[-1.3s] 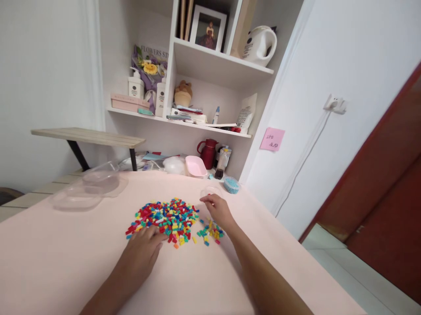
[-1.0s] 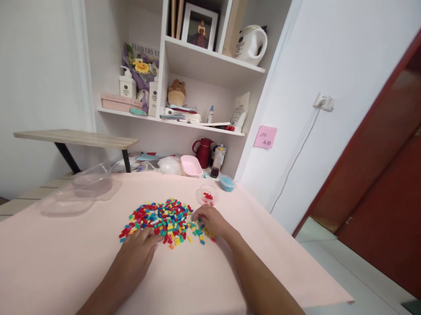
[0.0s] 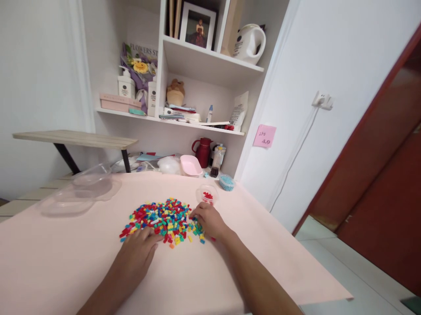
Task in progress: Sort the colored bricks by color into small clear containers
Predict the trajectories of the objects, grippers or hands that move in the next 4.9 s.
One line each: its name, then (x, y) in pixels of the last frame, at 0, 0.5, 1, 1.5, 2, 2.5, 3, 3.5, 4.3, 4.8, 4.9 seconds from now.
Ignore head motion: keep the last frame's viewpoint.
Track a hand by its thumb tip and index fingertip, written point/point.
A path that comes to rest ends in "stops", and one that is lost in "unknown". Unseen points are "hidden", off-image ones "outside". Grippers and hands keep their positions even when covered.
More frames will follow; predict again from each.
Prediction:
right hand: (201, 217)/(191, 219) (202, 211)/(196, 209) (212, 196)/(210, 196) (204, 210)/(200, 210) (201, 220)/(197, 217) (200, 218)/(198, 219) (216, 194)/(213, 191) (194, 225)/(194, 223) (193, 229)/(188, 224) (200, 226)/(197, 223) (201, 223)/(198, 221)

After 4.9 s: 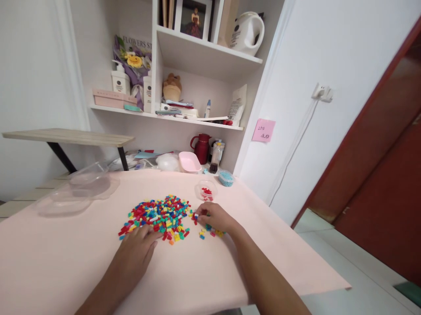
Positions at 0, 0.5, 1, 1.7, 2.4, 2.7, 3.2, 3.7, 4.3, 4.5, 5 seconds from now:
small red brick: hidden (194, 218) (194, 218) (194, 218) (194, 218) (194, 218) (194, 218) (194, 215) (197, 215) (205, 201) hidden
small red brick: hidden hidden (195, 214) (209, 191) hidden hidden hidden hidden hidden hidden hidden
right hand: (201, 219)/(197, 218) (204, 211)/(202, 214) (201, 214)/(195, 211) (211, 191)/(209, 194) (201, 207)/(196, 207) (199, 216)/(192, 214) (197, 219)/(192, 216) (199, 219)/(191, 217) (200, 220)/(200, 216) (207, 202)/(207, 202) (220, 187)/(217, 185)

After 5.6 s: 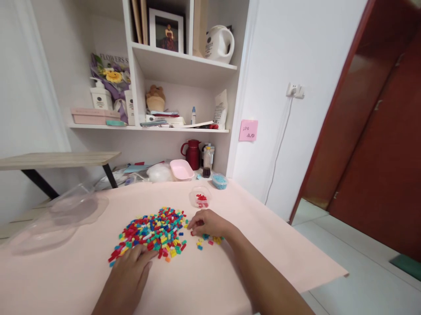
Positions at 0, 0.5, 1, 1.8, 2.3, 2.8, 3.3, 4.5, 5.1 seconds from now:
small red brick: (183, 248) (183, 248) (183, 248) (182, 249) (187, 228) (204, 197) hidden hidden hidden
small red brick: hidden hidden hidden hidden hidden hidden (189, 229) (204, 193) hidden
right hand: (194, 236)/(189, 232) (196, 234)/(193, 232) (211, 195)/(209, 195) (186, 251)/(182, 247) (189, 231)/(188, 230) (204, 197)/(203, 197) (198, 208)/(193, 208) (206, 194)/(205, 195) (192, 217)/(188, 219)

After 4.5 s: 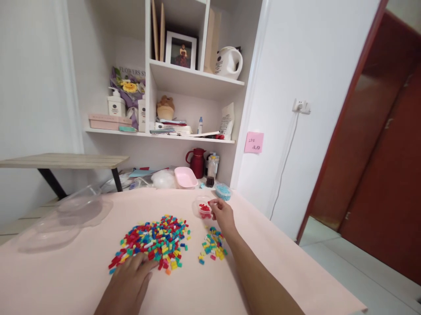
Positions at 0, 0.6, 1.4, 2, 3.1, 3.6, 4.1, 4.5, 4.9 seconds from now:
right hand: (211, 204)/(210, 205) (195, 227)/(191, 229) (194, 234)/(186, 237) (193, 235)/(183, 235) (196, 233)/(190, 232) (197, 239)/(192, 242) (199, 248)/(192, 244) (203, 216)/(200, 216) (214, 205)/(210, 202)

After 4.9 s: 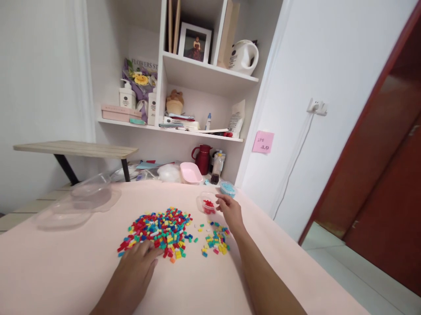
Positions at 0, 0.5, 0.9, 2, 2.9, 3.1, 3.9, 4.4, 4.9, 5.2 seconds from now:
small red brick: hidden hidden hidden hidden (192, 230) (210, 201) hidden hidden hidden hidden
right hand: (219, 200)/(215, 197) (201, 224)/(194, 225) (190, 240)/(187, 232) (199, 244)/(191, 242) (199, 230)/(194, 230) (211, 204)/(208, 200) (194, 238)/(184, 232) (196, 238)/(188, 237) (192, 240)/(187, 237) (189, 240)/(186, 238)

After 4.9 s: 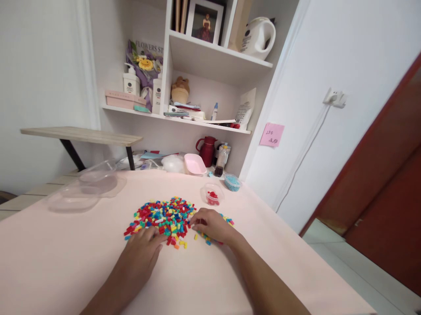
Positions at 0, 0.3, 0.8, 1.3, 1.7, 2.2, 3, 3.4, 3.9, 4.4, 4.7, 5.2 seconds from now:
small red brick: hidden (190, 225) (210, 197) hidden hidden hidden hidden hidden hidden hidden hidden hidden
small red brick: hidden hidden hidden hidden hidden hidden (188, 233) (209, 203) hidden hidden hidden hidden
small red brick: hidden hidden hidden hidden hidden hidden hidden (188, 228) (188, 228) (188, 228) (189, 231) (214, 201)
left hand: (160, 244)/(170, 242) (159, 244)/(169, 243) (160, 244)/(169, 242) (160, 244)/(170, 241) (161, 244)/(170, 242) (159, 245)/(167, 243) (167, 246)/(171, 233) (168, 273)/(174, 234) (165, 261)/(172, 238) (159, 247)/(161, 225) (166, 245)/(163, 249) (167, 251)/(171, 252)
right hand: (196, 228)/(190, 225) (193, 228)/(189, 226) (210, 200)/(208, 199) (217, 196)/(213, 192) (191, 230)/(187, 229) (196, 232)/(195, 234) (192, 235)/(189, 235) (211, 205)/(211, 207) (226, 189)/(223, 188) (196, 222)/(195, 222) (191, 233)/(192, 232) (216, 202)/(216, 205)

